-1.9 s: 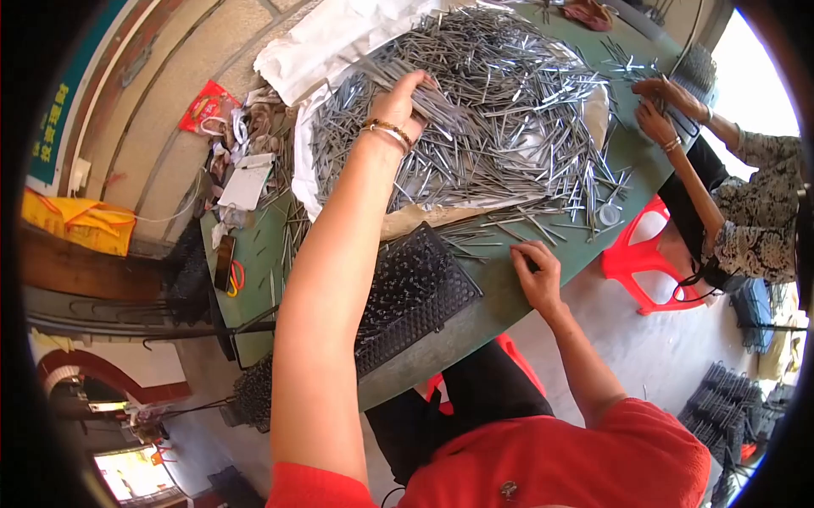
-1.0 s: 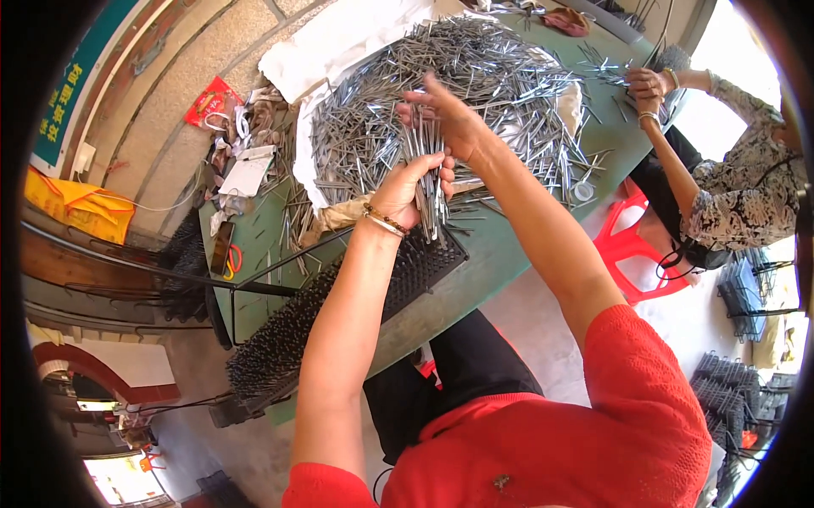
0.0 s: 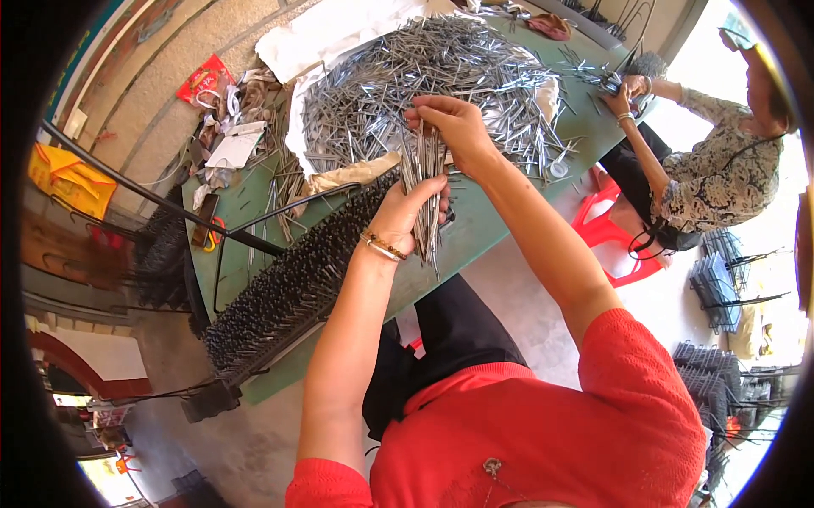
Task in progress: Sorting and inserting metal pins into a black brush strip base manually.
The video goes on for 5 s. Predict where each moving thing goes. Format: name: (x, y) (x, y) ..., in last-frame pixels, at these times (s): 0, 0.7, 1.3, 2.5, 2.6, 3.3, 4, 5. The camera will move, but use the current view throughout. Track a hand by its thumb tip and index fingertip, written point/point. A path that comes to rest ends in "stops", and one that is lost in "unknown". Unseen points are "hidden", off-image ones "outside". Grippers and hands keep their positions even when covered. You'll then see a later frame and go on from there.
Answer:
bundle of metal pins: (424, 197) (340, 308) (352, 311) (386, 339) stops
small pinch of metal pins: hidden (453, 256) (400, 264) (348, 246) (349, 247) (350, 251) (348, 258) hidden
left hand: (441, 178)/(443, 177) (363, 305)/(352, 300) (364, 302)/(352, 298) (397, 333)/(401, 319) (398, 333)/(402, 319) (401, 334)/(407, 320) (399, 336)/(404, 320) (404, 335)/(407, 313)
right hand: (422, 110)/(414, 102) (462, 221)/(459, 209) (405, 248)/(402, 235) (350, 226)/(348, 219) (348, 228)/(347, 220) (343, 232)/(338, 227) (353, 243)/(348, 239) (366, 281)/(369, 286)

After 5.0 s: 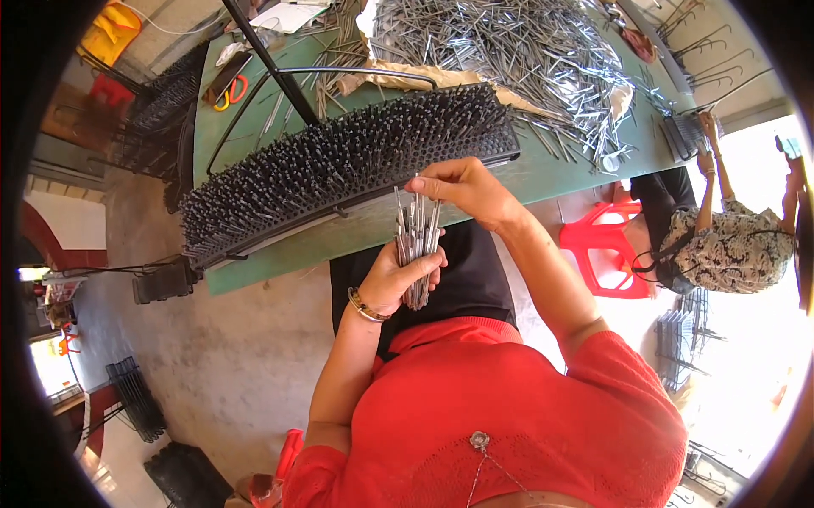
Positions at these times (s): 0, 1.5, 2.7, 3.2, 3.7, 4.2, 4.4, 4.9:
bundle of metal pins: (417, 251) (425, 249) (437, 246) (437, 234) (433, 228) (430, 239) (427, 241) (431, 246)
small pinch of metal pins: hidden hidden (431, 209) (442, 173) (445, 134) (440, 136) (440, 137) hidden
left hand: (436, 256)/(441, 235) (443, 251)/(447, 234) (456, 255)/(456, 238) (457, 232)/(459, 216) (451, 228)/(454, 213) (449, 236)/(452, 225) (446, 237)/(451, 227) (445, 242)/(451, 233)
right hand: (418, 182)/(413, 191) (422, 147)/(416, 129) (430, 178)/(424, 186) (446, 140)/(443, 146) (447, 113)/(454, 115) (449, 115)/(453, 112) (450, 119)/(457, 114) (437, 132)/(443, 118)

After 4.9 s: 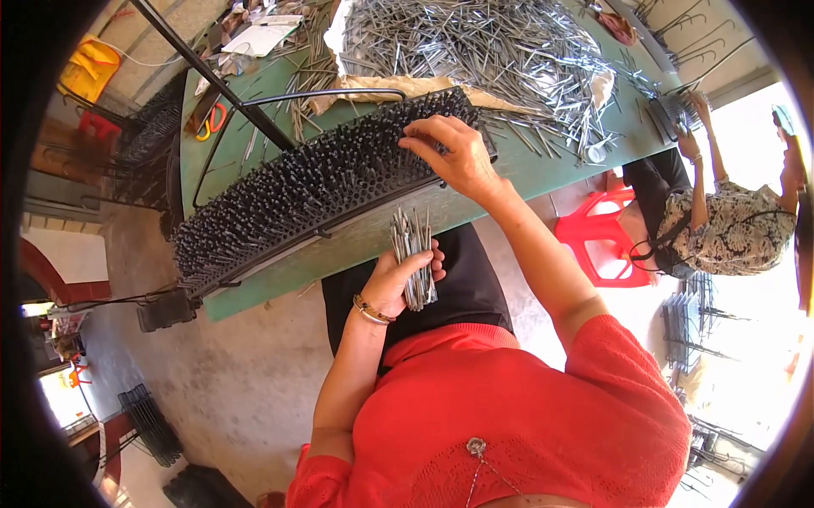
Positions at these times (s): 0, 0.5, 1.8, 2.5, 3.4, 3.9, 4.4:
bundle of metal pins: (415, 259) (414, 261) (403, 263) (401, 263) (404, 264) (391, 258) (403, 258)
left hand: (428, 254)/(435, 244) (428, 255)/(436, 246) (418, 256)/(422, 244) (414, 255)/(420, 241) (414, 258)/(423, 244) (405, 251)/(413, 233) (420, 252)/(424, 238)
right hand: (408, 145)/(413, 130) (408, 150)/(405, 128) (387, 147)/(385, 139) (366, 175)/(360, 160) (362, 173)/(359, 157) (390, 210)/(395, 205) (409, 142)/(404, 134)

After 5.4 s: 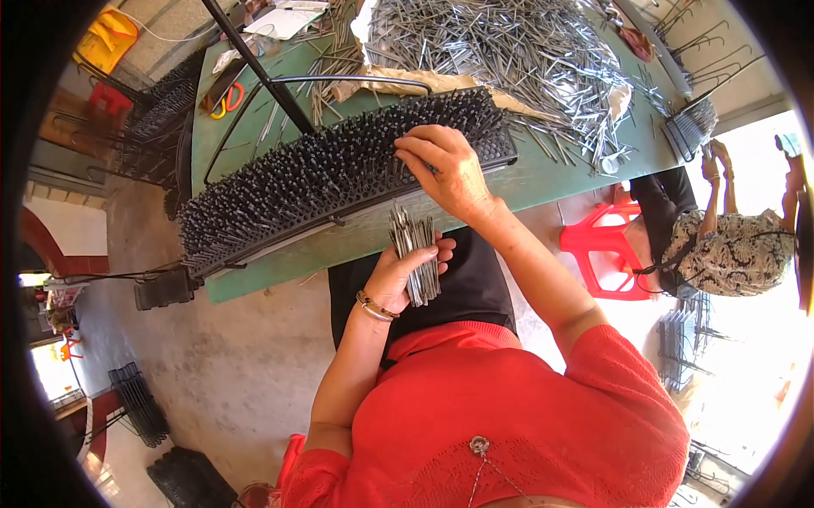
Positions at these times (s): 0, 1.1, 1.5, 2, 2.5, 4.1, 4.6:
bundle of metal pins: (416, 255) (419, 246) (421, 251) (422, 253) (425, 255) (434, 253) (432, 254)
small pinch of metal pins: hidden (444, 214) (426, 154) (422, 156) hidden hidden hidden
left hand: (432, 250)/(439, 236) (433, 236)/(437, 224) (435, 240)/(438, 230) (435, 242)/(440, 232) (438, 243)/(441, 235) (449, 239)/(452, 235) (448, 240)/(451, 236)
right hand: (409, 154)/(406, 141) (444, 179)/(438, 177) (430, 136)/(427, 127) (428, 143)/(426, 132) (426, 157)/(422, 139) (458, 129)/(457, 117) (459, 132)/(458, 118)

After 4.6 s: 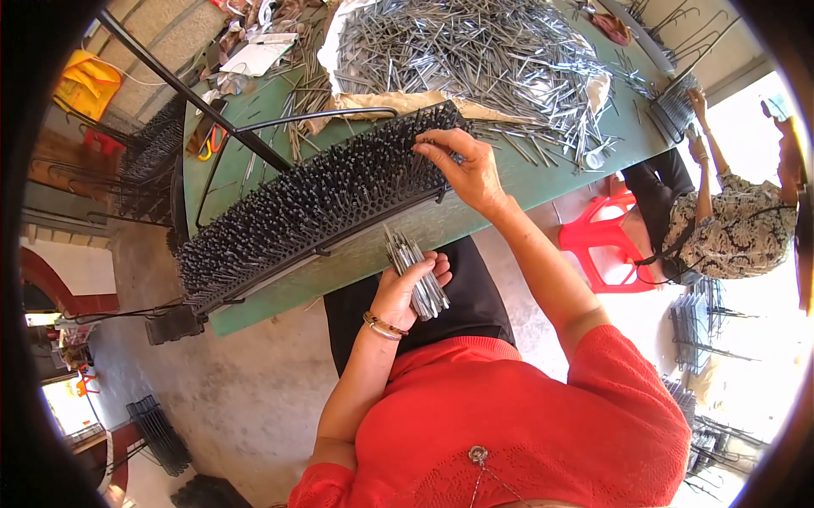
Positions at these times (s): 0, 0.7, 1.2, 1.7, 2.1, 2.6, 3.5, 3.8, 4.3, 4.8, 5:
bundle of metal pins: (416, 276) (412, 274) (403, 270) (412, 270) (395, 251) (376, 250) (418, 280) (417, 282) (417, 275) (417, 268) (414, 268)
small pinch of metal pins: hidden hidden hidden (447, 272) (433, 163) (421, 158) (422, 158) hidden hidden hidden hidden
left hand: (429, 260)/(433, 256) (422, 260)/(427, 254) (415, 255)/(424, 248) (429, 260)/(435, 252) (418, 249)/(420, 245) (391, 239)/(388, 235) (434, 277)/(439, 265) (436, 279)/(438, 263) (437, 272)/(438, 254) (436, 264)/(439, 249) (433, 262)/(436, 248)
right hand: (426, 152)/(423, 139) (434, 145)/(432, 136) (439, 294)/(433, 267) (425, 237)/(423, 240) (441, 144)/(440, 134) (424, 135)/(424, 126) (432, 134)/(428, 124) (413, 158)/(411, 146) (423, 154)/(421, 143) (417, 161)/(417, 149) (424, 172)/(426, 159)

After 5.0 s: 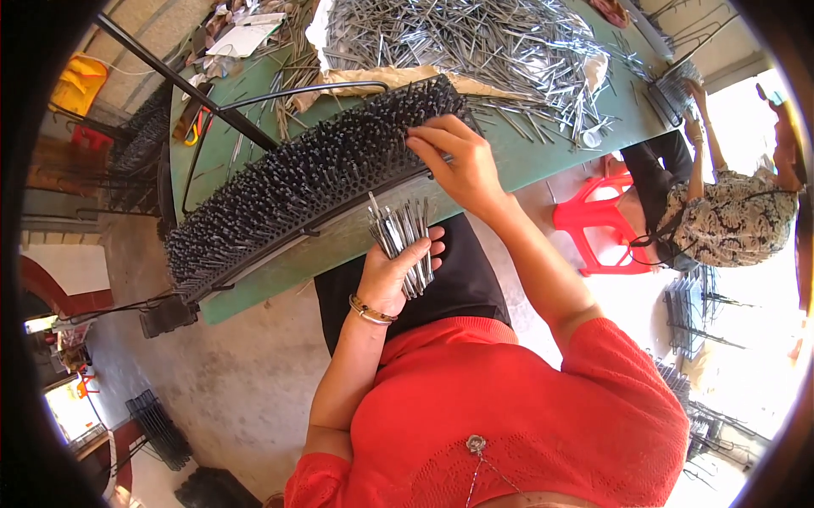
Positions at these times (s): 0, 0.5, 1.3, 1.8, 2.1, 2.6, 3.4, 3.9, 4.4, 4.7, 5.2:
bundle of metal pins: (406, 248) (407, 235) (420, 244) (419, 248) (419, 244) (415, 242) (423, 223) (430, 224) stops
small pinch of metal pins: hidden (437, 188) (426, 132) hidden hidden hidden hidden hidden hidden hidden hidden
small pinch of metal pins: hidden hidden hidden hidden hidden hidden (460, 144) (444, 126) (439, 132) hidden hidden
left hand: (426, 241)/(428, 226) (428, 227)/(429, 213) (441, 242)/(444, 228) (441, 244)/(443, 231) (439, 238)/(443, 224) (433, 233)/(436, 222) (443, 213)/(445, 204) (450, 215)/(451, 207) (450, 220)/(453, 210) (449, 220)/(451, 208) (451, 216)/(453, 203)
right hand: (414, 147)/(416, 134) (442, 151)/(437, 149) (431, 113)/(429, 103) (425, 134)/(420, 112) (426, 135)/(421, 117) (424, 137)/(423, 126) (464, 129)/(463, 118) (451, 109)/(452, 96) (445, 120)/(445, 103) (441, 126)/(441, 103) (449, 133)/(444, 116)

